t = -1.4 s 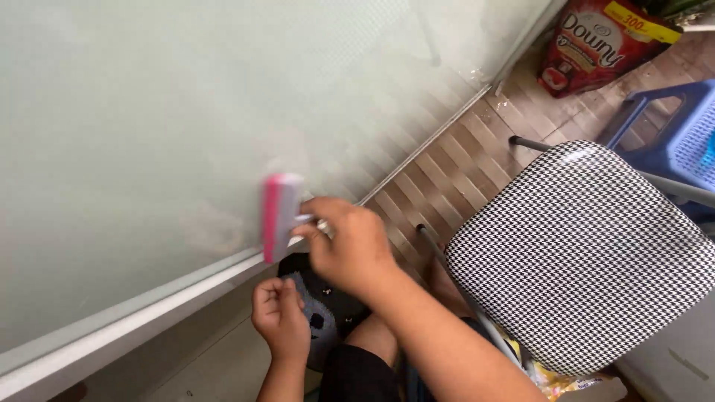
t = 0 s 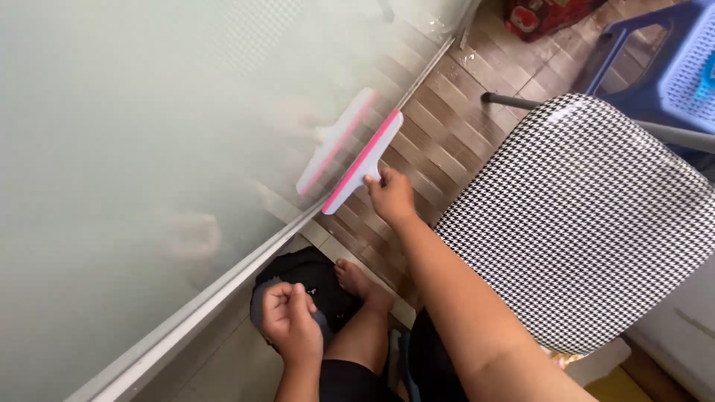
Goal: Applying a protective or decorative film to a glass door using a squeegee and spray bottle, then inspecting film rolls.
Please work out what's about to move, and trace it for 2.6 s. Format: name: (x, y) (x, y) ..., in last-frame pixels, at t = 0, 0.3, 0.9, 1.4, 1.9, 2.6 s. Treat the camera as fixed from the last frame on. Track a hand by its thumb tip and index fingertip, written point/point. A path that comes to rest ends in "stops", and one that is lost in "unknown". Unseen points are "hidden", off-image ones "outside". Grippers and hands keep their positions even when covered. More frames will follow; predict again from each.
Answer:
white squeegee with pink blade: (366, 164) (405, 203) (637, 147) outside (701, 97) (699, 82)
left hand: (296, 288)/(297, 295) (314, 294)/(315, 304) (353, 274)/(348, 285) (467, 198)/(463, 191) (468, 175)/(464, 168) (459, 187)/(456, 181)
right hand: (367, 177)/(380, 191) (409, 218)/(415, 231) (637, 165)/(621, 183) outside (692, 113)/(686, 98) (711, 81)/(676, 83)

